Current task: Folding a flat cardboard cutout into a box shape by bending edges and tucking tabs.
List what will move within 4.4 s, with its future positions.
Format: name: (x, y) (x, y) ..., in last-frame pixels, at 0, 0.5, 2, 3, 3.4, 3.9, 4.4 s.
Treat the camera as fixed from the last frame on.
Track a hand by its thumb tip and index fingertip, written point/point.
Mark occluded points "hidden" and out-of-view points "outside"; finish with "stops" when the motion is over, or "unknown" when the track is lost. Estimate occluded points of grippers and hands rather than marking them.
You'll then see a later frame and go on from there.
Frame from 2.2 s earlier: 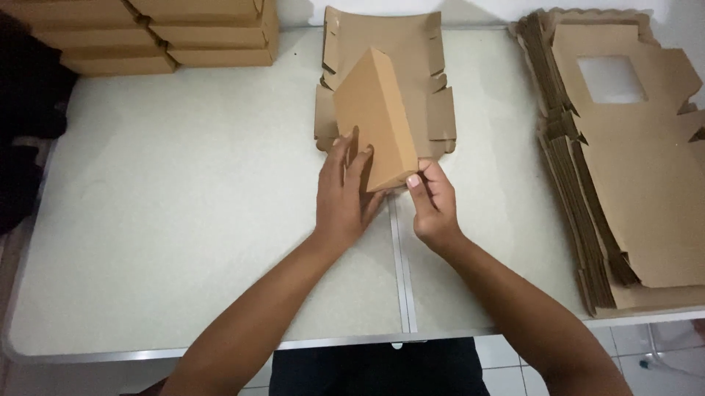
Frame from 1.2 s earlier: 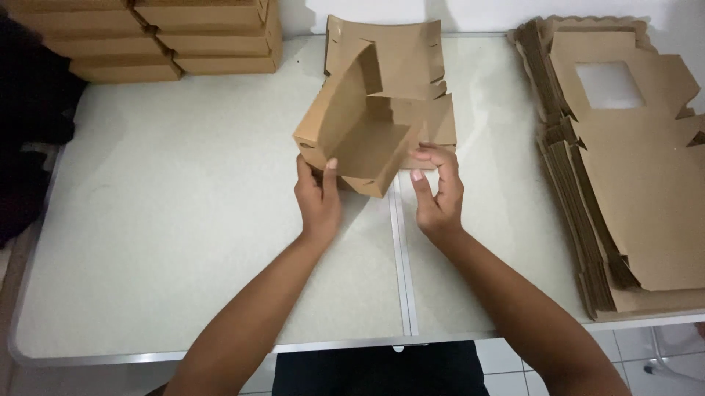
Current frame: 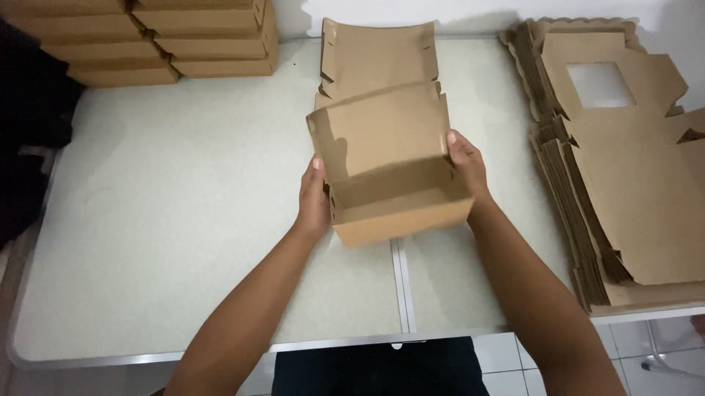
small brown cardboard box: (391, 176) (388, 185) (388, 195) (388, 203) (388, 201) (385, 202) (386, 197)
left hand: (320, 154)/(331, 137) (319, 151)/(334, 144) (313, 147)/(343, 151) (322, 176)/(329, 166) (355, 197)/(333, 158) (344, 174)/(338, 174) (346, 173)/(345, 177)
right hand: (450, 137)/(434, 131) (449, 138)/(420, 153) (460, 141)/(429, 156) (451, 166)/(442, 155) (449, 200)/(439, 164) (415, 169)/(421, 166) (415, 171)/(420, 169)

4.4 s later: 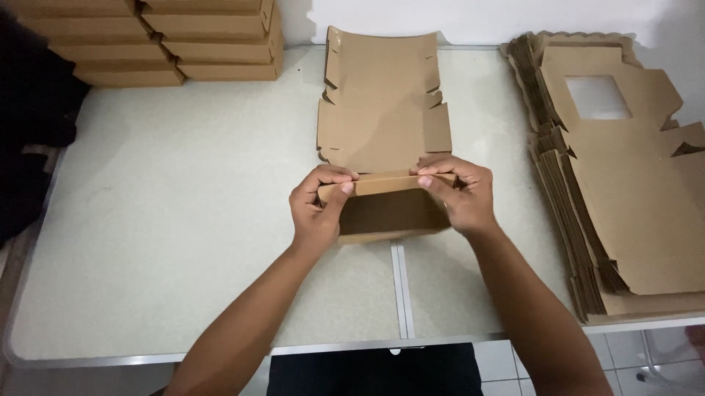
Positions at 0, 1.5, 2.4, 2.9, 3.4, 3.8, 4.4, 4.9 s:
small brown cardboard box: (389, 204) (390, 168) (377, 168) (380, 172) (383, 177) (374, 177) (364, 170) (373, 161)
left hand: (349, 180)/(349, 183) (375, 205)/(365, 183) (341, 168)/(337, 154) (327, 158)/(336, 146) (327, 159)/(341, 150) (321, 155)/(334, 147) (302, 158)/(315, 147) (308, 151)/(339, 151)
right hand: (418, 179)/(422, 177) (397, 188)/(402, 189) (389, 201)/(415, 150) (400, 201)/(448, 132) (400, 207)/(441, 136) (397, 213)/(430, 142) (412, 191)/(433, 128) (412, 201)/(446, 139)

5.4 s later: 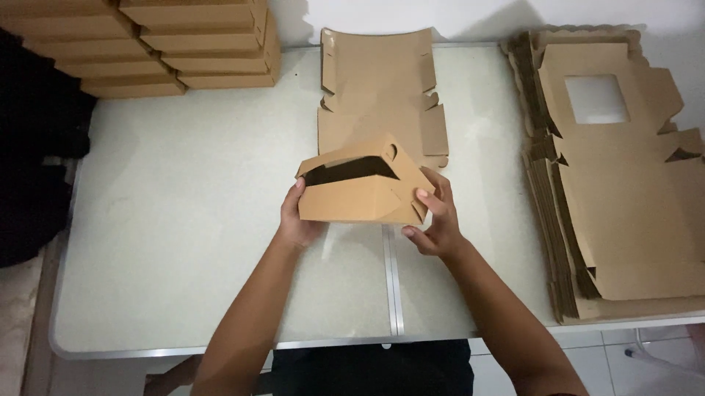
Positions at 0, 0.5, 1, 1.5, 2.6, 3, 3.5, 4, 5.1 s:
small brown cardboard box: (363, 184) (361, 183) (368, 181) (365, 168) (377, 176) (374, 180) (369, 181) (372, 178) (373, 170)
left hand: (299, 176)/(330, 161) (299, 175)/(301, 142) (319, 189)/(302, 145) (332, 195)/(288, 138) (305, 182)/(325, 166) (311, 164)/(327, 157) (316, 190)/(317, 153) (318, 193)/(316, 157) (349, 199)/(321, 158)
right hand: (400, 232)/(414, 195) (402, 215)/(413, 180) (399, 207)/(415, 178) (393, 206)/(422, 144) (384, 212)/(436, 183) (391, 217)/(423, 192) (390, 216)/(421, 184) (395, 206)/(421, 173) (428, 179)/(427, 136)

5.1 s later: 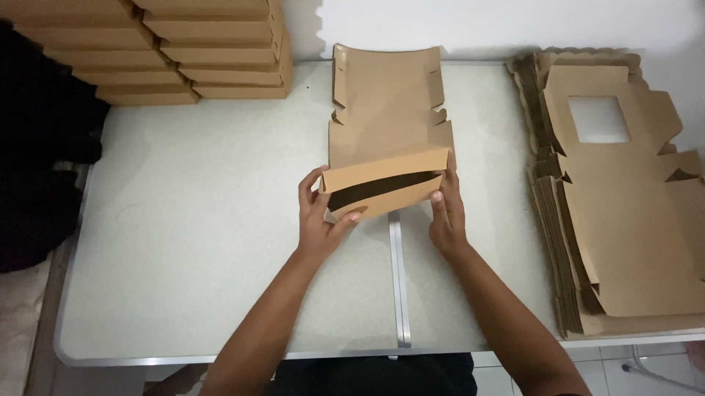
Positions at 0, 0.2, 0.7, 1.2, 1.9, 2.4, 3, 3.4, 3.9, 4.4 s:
small brown cardboard box: (386, 184) (374, 186) (377, 172) (372, 170) (379, 175) (382, 176) (383, 179) (387, 183) (374, 185) (381, 189)
left hand: (361, 211)/(335, 170) (343, 207)/(327, 175) (362, 230)/(323, 164) (363, 226)/(329, 175) (342, 207)/(324, 170) (349, 200)/(334, 167) (355, 206)/(339, 163) (348, 212)/(349, 169) (326, 191)/(324, 156) (335, 184)/(336, 158)
right hand: (441, 194)/(439, 152) (428, 190)/(425, 159) (432, 179)/(424, 188) (409, 194)/(419, 156) (415, 200)/(432, 167) (419, 193)/(435, 162) (420, 191)/(426, 156) (434, 194)/(439, 170) (415, 194)/(424, 177) (417, 197)/(427, 181)

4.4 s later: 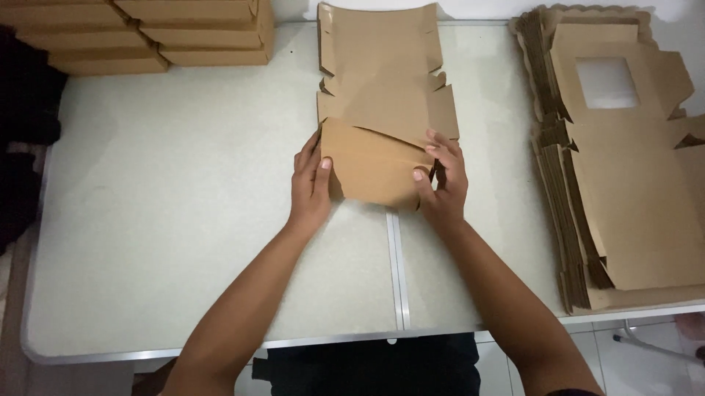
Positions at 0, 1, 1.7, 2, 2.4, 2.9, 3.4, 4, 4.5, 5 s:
small brown cardboard box: (376, 162) (374, 171) (374, 171) (379, 169) (374, 161) (381, 159) (376, 137) (379, 141) (373, 155) (331, 160)
left hand: (325, 158)/(325, 129) (346, 174)/(329, 133) (348, 180)/(337, 154) (343, 176)/(343, 154) (335, 177)/(319, 156) (351, 199)/(342, 196) (344, 172)/(329, 135) (350, 179)/(347, 145) (329, 163)/(326, 149) (272, 153)/(273, 145)
right hand: (416, 169)/(427, 151) (405, 197)/(416, 167) (400, 200)/(419, 171) (407, 189)/(428, 156) (409, 176)/(445, 135) (410, 178)/(455, 153) (403, 178)/(426, 136) (418, 157)/(429, 150) (412, 166)/(420, 142) (436, 152)/(463, 120)

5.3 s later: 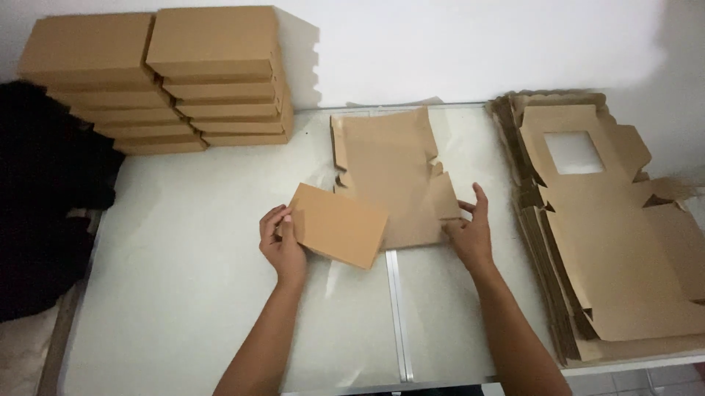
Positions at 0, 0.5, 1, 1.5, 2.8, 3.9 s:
small brown cardboard box: (338, 225) (338, 220) (358, 204) (355, 212) (324, 192) (295, 179)
flat brown cardboard cutout: (392, 178) (394, 187) (392, 190) (399, 187) (387, 188) (399, 201)
left hand: (287, 215)/(290, 209) (292, 209)/(290, 206) (310, 215)/(290, 203) (306, 222)/(285, 204) (284, 224)/(261, 203) (266, 222)/(246, 206)
right hand: (447, 228)/(478, 186) (447, 230)/(460, 196) (435, 225)/(445, 200) (456, 216)/(464, 206) (443, 220)/(436, 216) (456, 227)/(452, 212)

